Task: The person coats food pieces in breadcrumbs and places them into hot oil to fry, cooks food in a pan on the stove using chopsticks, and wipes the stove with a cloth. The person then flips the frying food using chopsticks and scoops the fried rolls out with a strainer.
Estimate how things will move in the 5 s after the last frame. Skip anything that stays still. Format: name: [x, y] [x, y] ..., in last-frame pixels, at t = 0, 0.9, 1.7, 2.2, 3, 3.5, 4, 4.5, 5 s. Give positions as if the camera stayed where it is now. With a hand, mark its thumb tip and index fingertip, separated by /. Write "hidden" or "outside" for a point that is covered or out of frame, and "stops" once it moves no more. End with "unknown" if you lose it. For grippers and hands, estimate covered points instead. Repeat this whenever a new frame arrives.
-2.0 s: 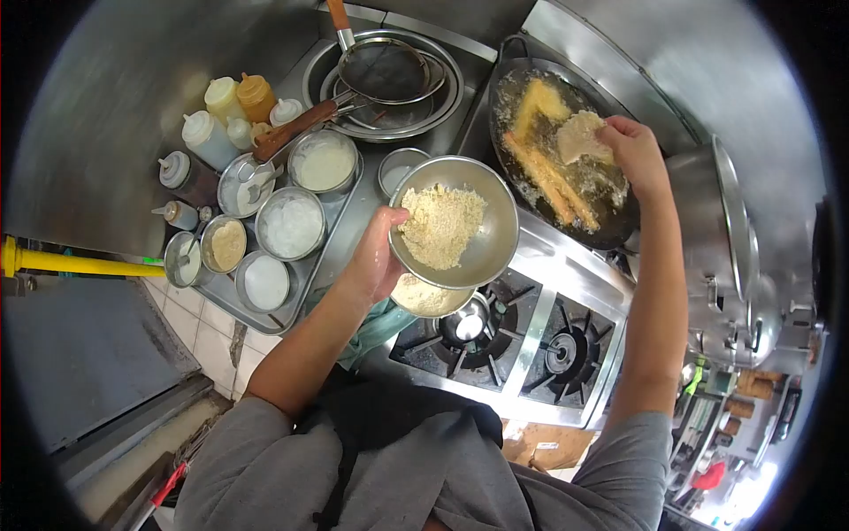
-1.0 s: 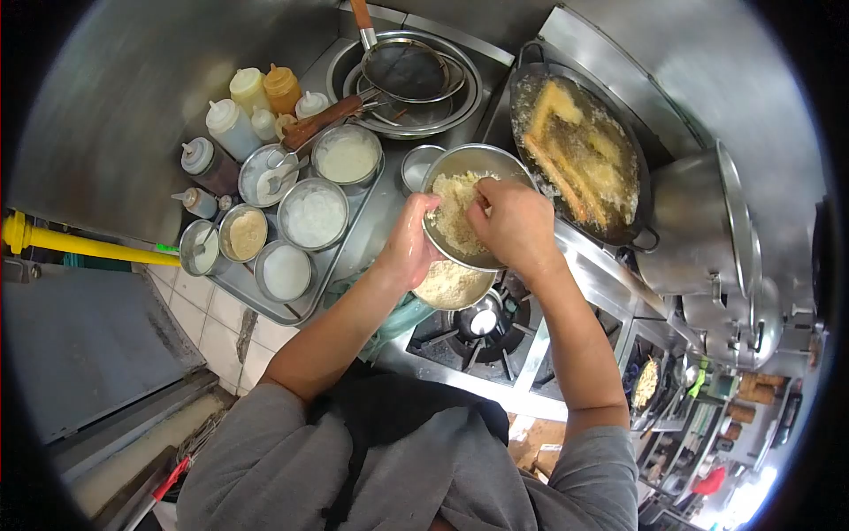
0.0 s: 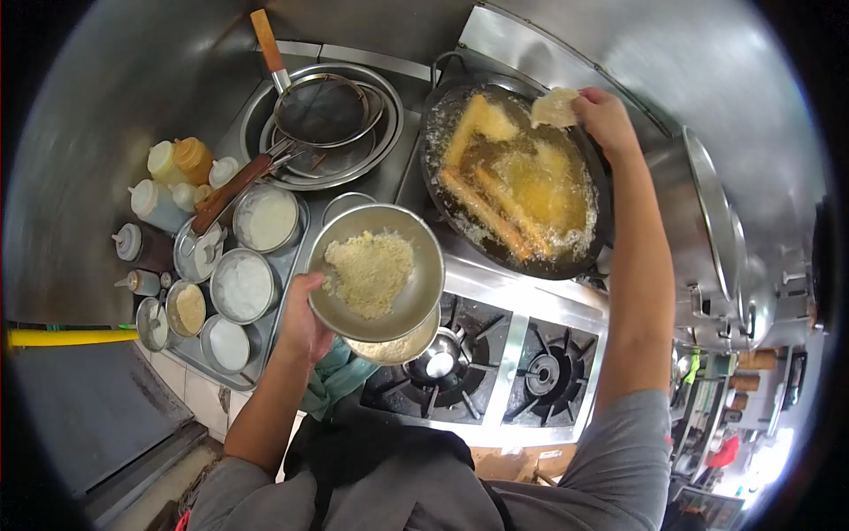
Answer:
steel mixing bowl: [375, 272] [350, 270] [385, 302] [418, 287] [298, 278] [245, 313] [235, 316] [274, 302] [314, 289]
flat breaded food piece: hidden [343, 255] [385, 282] [557, 149] hidden hidden hidden hidden hidden
flat breaded food piece: hidden hidden hidden hidden hidden hidden [387, 313] [579, 230] [581, 186]
left hand: [314, 271]/[346, 255] [302, 249]/[335, 235] [328, 271]/[369, 265] [349, 268]/[386, 260] [243, 275]/[277, 257] [206, 294]/[240, 275] [195, 297]/[228, 277] [222, 287]/[256, 269] [245, 287]/[276, 264]
right hand: [575, 96]/[573, 97] [354, 237]/[352, 222] [401, 284]/[403, 264] [574, 139]/[574, 136] [591, 132]/[591, 130] [375, 332]/[382, 317] [393, 309]/[398, 308] [596, 232]/[592, 223] [602, 175]/[607, 176]

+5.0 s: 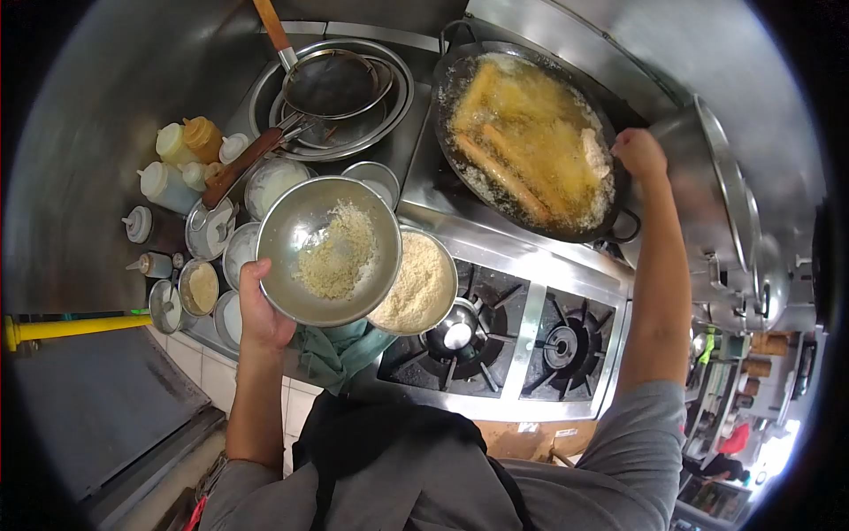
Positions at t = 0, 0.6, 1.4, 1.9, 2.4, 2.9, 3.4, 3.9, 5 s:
steel mixing bowl: [329, 251] [301, 286] [566, 480] [635, 503] [616, 528] outside hidden hidden hidden
round dish of breadcrumbs: [413, 280] [408, 286] [513, 446] [578, 502] outside outside [658, 505] [718, 437] [754, 342]
left hand: [258, 255]/[290, 231] [243, 265]/[279, 245] [514, 441]/[560, 443] [634, 486]/[651, 473] [624, 523]/[622, 517] [637, 519]/[632, 516] [696, 409]/[698, 400] [712, 381]/[711, 376] [699, 396]/[695, 391]
right hand: [617, 142]/[622, 143] [447, 304]/[454, 307] [539, 443]/[526, 442] [574, 512]/[566, 506] outside outside [653, 518]/[648, 516] [709, 450]/[706, 449] [750, 345]/[748, 347]

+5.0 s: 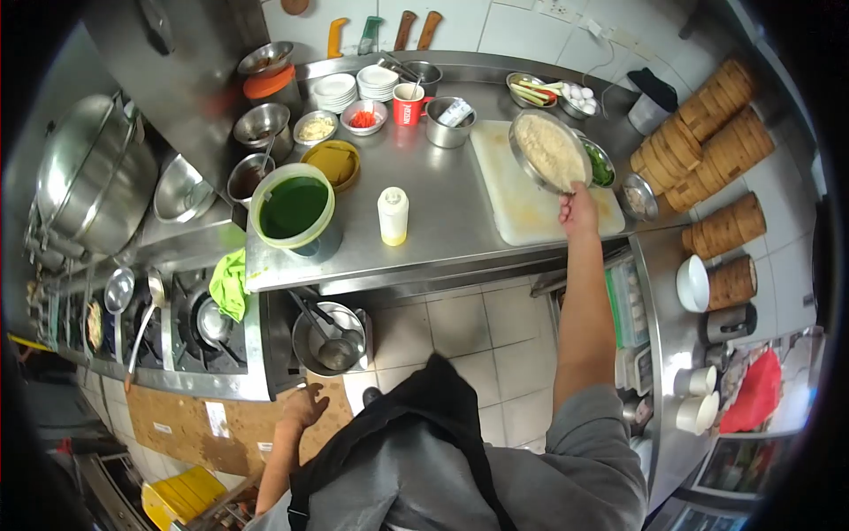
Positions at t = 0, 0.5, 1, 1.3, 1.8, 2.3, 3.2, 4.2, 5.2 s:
round dish of breadcrumbs: [550, 151] [500, 95] [441, 100] [441, 100] hidden hidden hidden hidden hidden
lime green cloth: [229, 284] [229, 284] [237, 276] [238, 295] [232, 263] stops
left hand: [328, 398]/[320, 385] [344, 380]/[331, 372] [236, 269]/[222, 262] [204, 332]/[190, 316] [170, 464]/[160, 452] [142, 465]/[140, 460] [93, 394]/[94, 388] [86, 385]/[90, 385] [84, 400]/[90, 397]
right hand: [571, 175]/[564, 186] [517, 103]/[514, 111] [558, 112]/[556, 117] [324, 339]/[327, 319] [162, 279]/[174, 275] [98, 389]/[104, 389] [102, 353]/[105, 363] [101, 372]/[105, 377] [130, 377]/[137, 379]

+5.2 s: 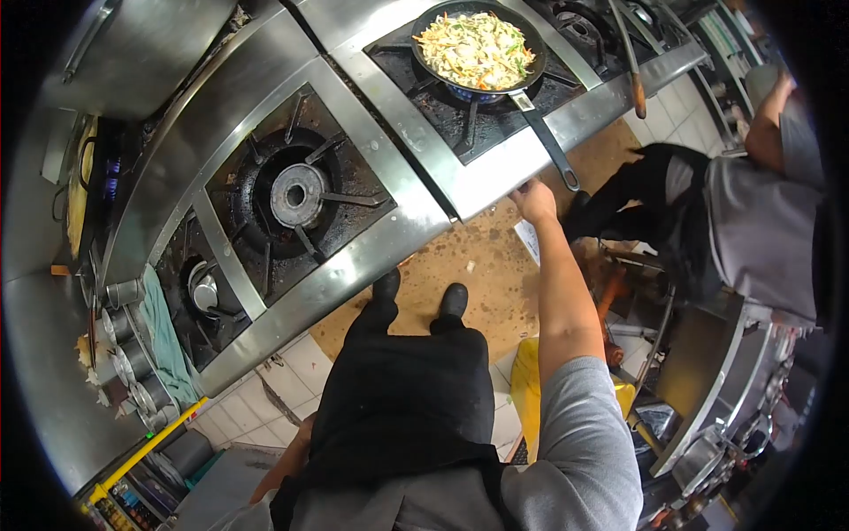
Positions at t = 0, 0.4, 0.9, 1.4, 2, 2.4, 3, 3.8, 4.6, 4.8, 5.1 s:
black frying pan: [479, 49] [479, 49] [481, 48] [494, 63] [485, 57] [491, 45] [637, 256] [717, 332] [553, 103] [495, 52] [478, 51]
shredded vegetable pancake: [475, 49] [475, 49] [479, 48] [490, 63] [484, 58] [488, 43] [632, 261] [750, 326] [548, 114] [494, 60] [478, 55]
left hand: [327, 421]/[328, 407] [334, 422]/[331, 410] [332, 363]/[333, 363] [327, 331]/[329, 334] [331, 344]/[332, 346] [329, 351]/[328, 349] [349, 331]/[347, 329] [380, 335]/[374, 326] [352, 358]/[350, 349] [335, 363]/[333, 354] [322, 357]/[320, 352]
right hand: [508, 190]/[521, 184] [600, 172]/[600, 172] [493, 136]/[498, 147] [511, 138]/[508, 163] [511, 129]/[509, 150] [520, 124]/[516, 151] [617, 341]/[597, 358] [670, 398]/[650, 411] [569, 216]/[567, 239] [514, 145]/[523, 157] [501, 132]/[509, 141]

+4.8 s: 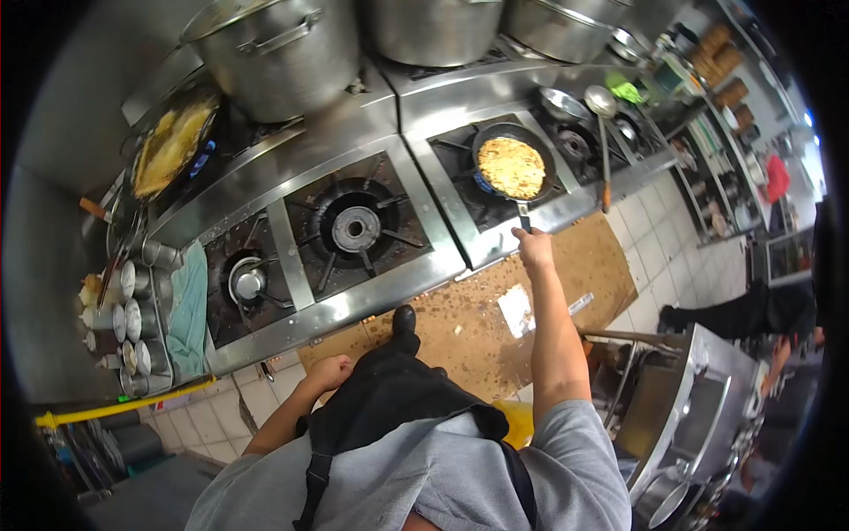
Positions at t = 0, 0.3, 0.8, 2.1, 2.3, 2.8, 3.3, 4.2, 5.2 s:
teal cloth: [188, 309] [188, 309] [188, 309] [227, 327] [231, 250] [203, 246] [213, 410] [241, 348] [197, 321]
left hand: [351, 365]/[348, 361] [340, 359]/[336, 357] [305, 397]/[297, 388] [208, 337]/[202, 321] [168, 353]/[156, 335] [277, 478]/[277, 481] [279, 464]/[283, 465] [274, 444]/[274, 443] [161, 393]/[151, 381]
right hand: [514, 223]/[518, 232] [507, 215]/[511, 221] [567, 302]/[566, 288] [203, 321]/[211, 325] [201, 236]/[217, 232] [172, 267]/[173, 257] [206, 400]/[207, 401] [239, 361]/[231, 356] [164, 320]/[160, 297]

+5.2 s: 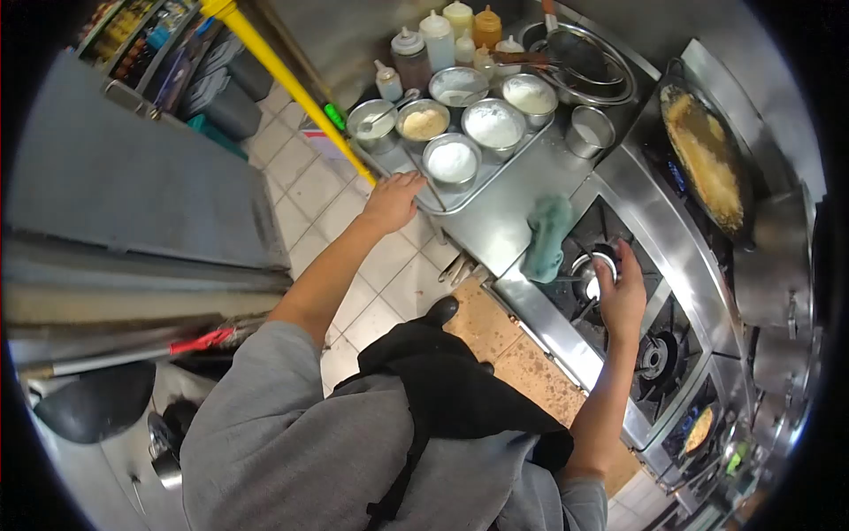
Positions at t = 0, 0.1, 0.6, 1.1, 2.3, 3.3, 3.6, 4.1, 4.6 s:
dark wooden chopstick: [424, 202] [424, 202] [424, 204] [417, 215] [455, 216] [467, 227] [481, 220] [501, 224] [508, 227]
dark wooden chopstick: hidden hidden hidden hidden [719, 124] [716, 170] [738, 159] [732, 178] [762, 179]
left hand: [414, 199]/[421, 177] [415, 204]/[430, 182] [412, 199]/[414, 194] [416, 207]/[415, 205] [454, 206]/[454, 202] [471, 222]/[472, 216] [486, 216]/[487, 211] [504, 219]/[506, 214] [512, 222]/[514, 216]
right hand: [603, 258]/[622, 241] [592, 266]/[604, 255] [536, 253]/[543, 246] [554, 66]/[573, 75] [749, 145]/[751, 147] [736, 182]/[730, 180] [767, 182]/[760, 177] [758, 193]/[751, 192] [769, 191]/[765, 190]

